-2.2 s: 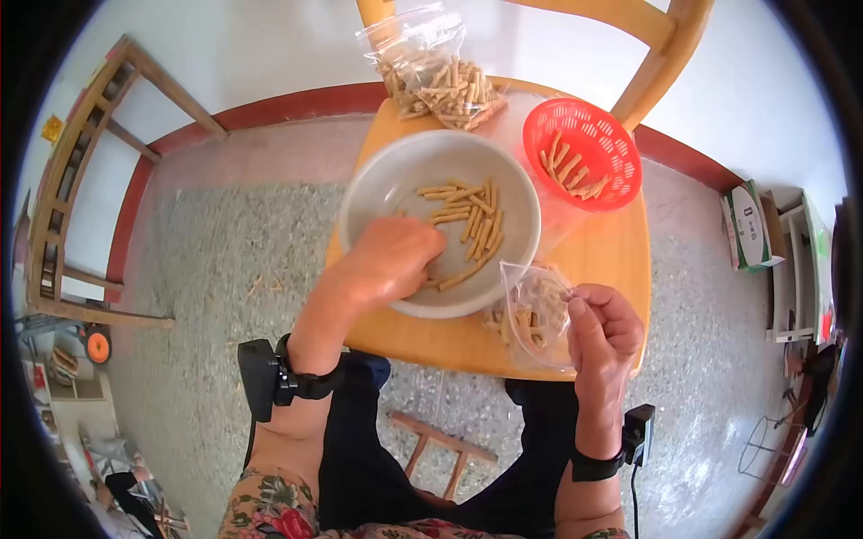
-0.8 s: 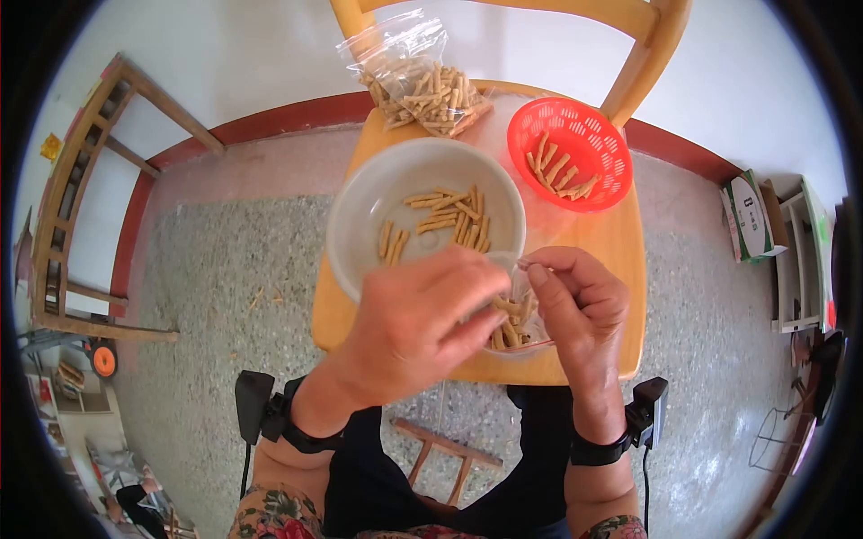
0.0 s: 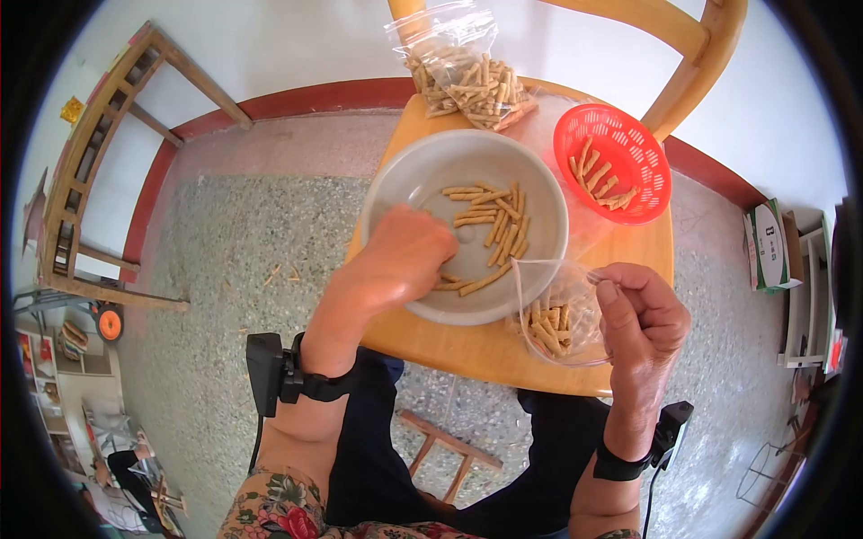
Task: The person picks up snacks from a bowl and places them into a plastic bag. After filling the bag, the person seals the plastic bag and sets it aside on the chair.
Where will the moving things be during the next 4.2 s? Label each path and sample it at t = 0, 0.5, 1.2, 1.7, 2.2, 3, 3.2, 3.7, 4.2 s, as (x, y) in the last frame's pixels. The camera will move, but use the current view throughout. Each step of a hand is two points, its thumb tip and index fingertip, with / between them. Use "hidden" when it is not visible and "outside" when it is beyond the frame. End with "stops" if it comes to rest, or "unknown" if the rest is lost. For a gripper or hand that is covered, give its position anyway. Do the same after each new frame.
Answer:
tan snack stick: hidden (485, 231) (556, 302) hidden hidden hidden hidden hidden hidden
tan snack stick: hidden hidden hidden hidden hidden (484, 230) (504, 256) hidden hidden
left hand: (430, 270)/(430, 262) (473, 248)/(482, 235) (539, 314)/(555, 291) (471, 227)/(482, 216) (438, 274)/(438, 262) (476, 246)/(486, 216) (495, 270)/(500, 241) (504, 259)/(509, 240) (467, 280)/(463, 268)
right hand: (603, 287)/(600, 276) (601, 286)/(598, 276) (589, 283)/(582, 275) (608, 289)/(606, 278) (623, 291)/(624, 282) (606, 289)/(607, 279) (601, 287)/(601, 277) (618, 284)/(619, 274) (626, 285)/(626, 279)

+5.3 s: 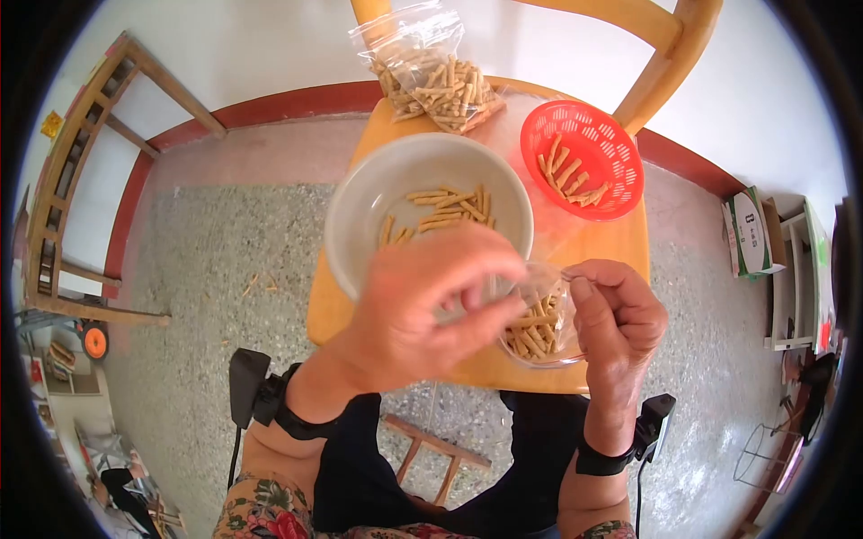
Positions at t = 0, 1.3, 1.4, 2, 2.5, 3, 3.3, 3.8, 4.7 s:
tan snack stick: hidden (417, 263) (417, 263) (417, 263) (417, 263) (437, 256) (455, 251) (542, 324) hidden
left hand: (504, 303)/(513, 279) (405, 260)/(409, 249) (406, 256)/(416, 241) (468, 288)/(463, 259) (415, 247)/(418, 233) (436, 260)/(438, 253) (445, 262)/(450, 250) (518, 327)/(537, 316) (383, 216)/(382, 206)

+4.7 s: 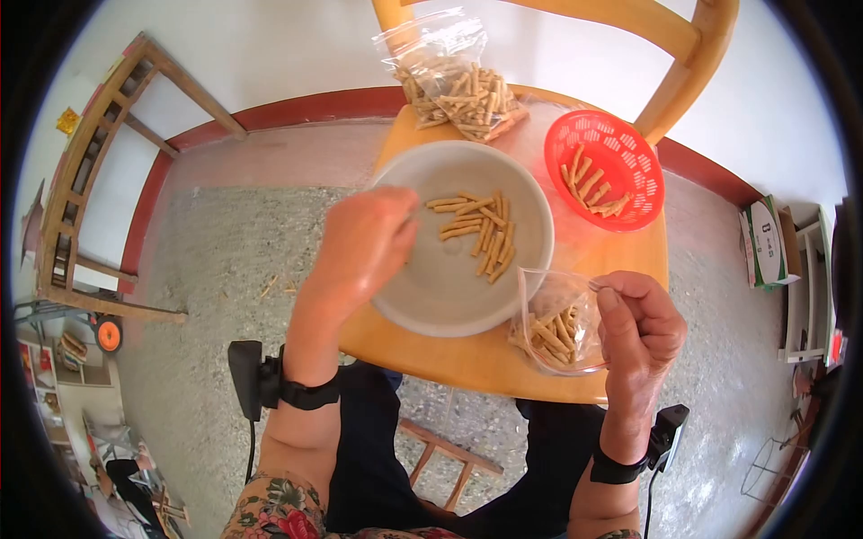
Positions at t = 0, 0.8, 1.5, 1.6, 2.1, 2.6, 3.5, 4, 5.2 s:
small clear zip bag of snack sticks: (558, 325) (555, 328) (556, 332) (563, 344) (561, 325) (563, 324) (563, 323) (569, 323) (554, 322)
tan snack stick: hidden (452, 237) (537, 302) hidden hidden hidden hidden hidden hidden
left hand: (409, 224)/(408, 214) (436, 254)/(460, 231) (519, 311)/(535, 290) (551, 322)/(566, 303) (431, 226)/(440, 207) (445, 261)/(451, 250) (448, 270)/(453, 263) (437, 235)/(442, 213) (504, 271)/(517, 248)
right hand: (604, 296)/(603, 287) (600, 295)/(598, 287) (591, 295)/(590, 286) (591, 295)/(590, 286) (623, 293)/(621, 282) (620, 293)/(619, 284) (619, 290)/(614, 280) (618, 286)/(615, 276) (589, 282)/(583, 276)

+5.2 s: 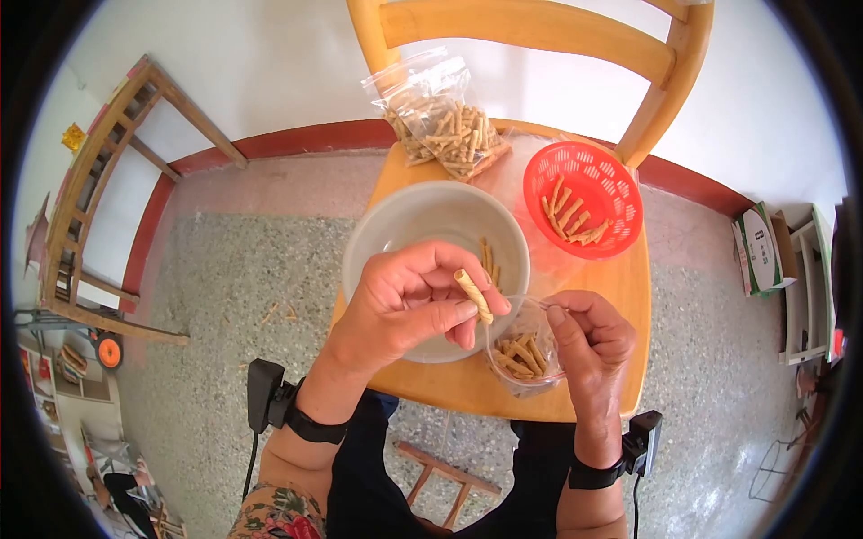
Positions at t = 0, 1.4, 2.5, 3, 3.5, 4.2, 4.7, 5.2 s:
small clear zip bag of snack sticks: (523, 348) (534, 345) (540, 343) (544, 352) (536, 349) (531, 353) (541, 349) (542, 349)
tan snack stick: hidden hidden hidden hidden (447, 269) (480, 291) hidden hidden
tan snack stick: hidden hidden hidden hidden (443, 288) (443, 288) (443, 288) (463, 288)
left hand: (469, 305)/(481, 285) (452, 290)/(457, 286) (470, 264)/(467, 252) (455, 308)/(451, 286) (423, 277)/(434, 267) (478, 308)/(480, 289) (433, 251)/(428, 243) (437, 287)/(436, 282)
right hand: (554, 311)/(550, 305) (574, 309)/(573, 301) (581, 312)/(579, 303) (592, 334)/(592, 328) (577, 323)/(575, 311) (564, 323)/(562, 314) (587, 320)/(584, 311) (588, 321)/(587, 313)

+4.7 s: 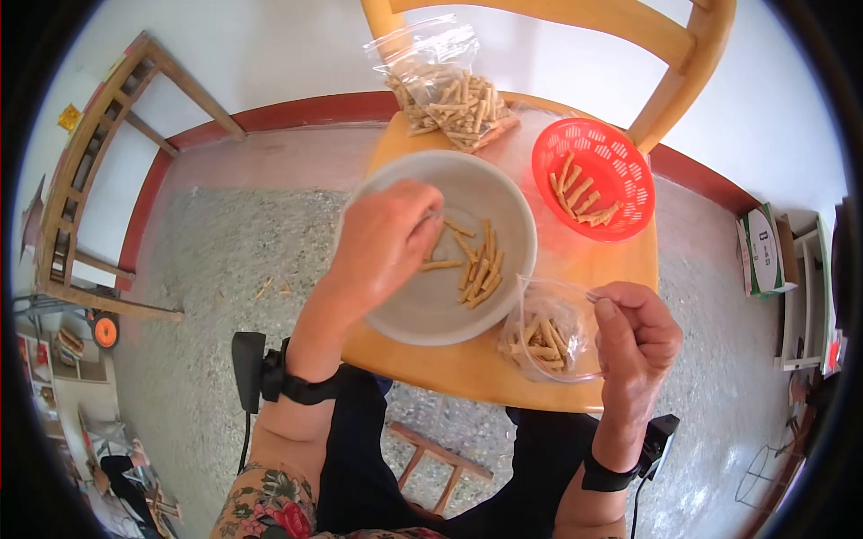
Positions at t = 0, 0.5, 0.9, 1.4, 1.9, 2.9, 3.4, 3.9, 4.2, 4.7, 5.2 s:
small clear zip bag of snack sticks: (549, 336) (550, 335) (534, 342) (532, 343) (535, 337) (547, 332) (540, 331) (538, 332) (533, 333) (539, 328) (546, 329)
tan snack stick: (441, 264) (464, 265) (489, 266) (533, 268) (492, 247) hidden hidden hidden hidden hidden hidden
tan snack stick: hidden hidden hidden hidden hidden hidden hidden (467, 245) (502, 293) hidden hidden
left hand: (434, 222)/(429, 214) (437, 263)/(436, 257) (491, 281)/(492, 279) (511, 296)/(535, 256) (491, 279)/(483, 246) (476, 285)/(484, 272) (448, 266)/(457, 248) (452, 248)/(468, 206) (484, 297)/(503, 265) (485, 269)/(484, 233) (502, 308)/(523, 286)
right hand: (601, 306)/(598, 296) (602, 308)/(601, 299) (592, 298)/(587, 293) (589, 298)/(586, 288) (581, 300)/(581, 292) (607, 299)/(606, 290) (602, 296)/(599, 286) (585, 294)/(584, 286) (576, 296)/(574, 284) (588, 296)/(589, 284) (598, 298)/(597, 288)

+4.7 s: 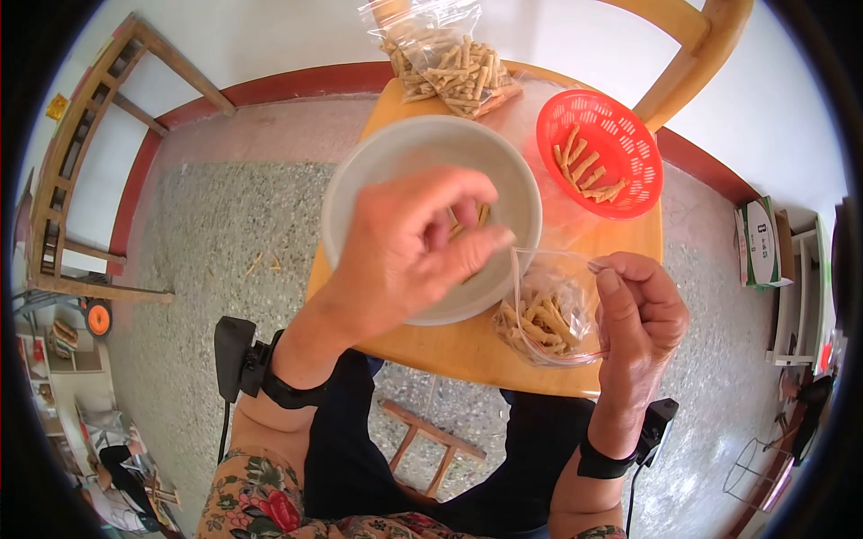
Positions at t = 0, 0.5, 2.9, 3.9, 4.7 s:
tan snack stick: hidden hidden hidden (481, 274) (521, 270)
left hand: (490, 243)/(490, 203) (508, 288)/(532, 264) (429, 248)/(433, 237) (467, 283)/(479, 259) (502, 286)/(512, 250)
right hand: (602, 277)/(603, 264) (614, 280)/(613, 270) (606, 272)/(605, 264) (587, 277)/(585, 263) (576, 276)/(573, 262)

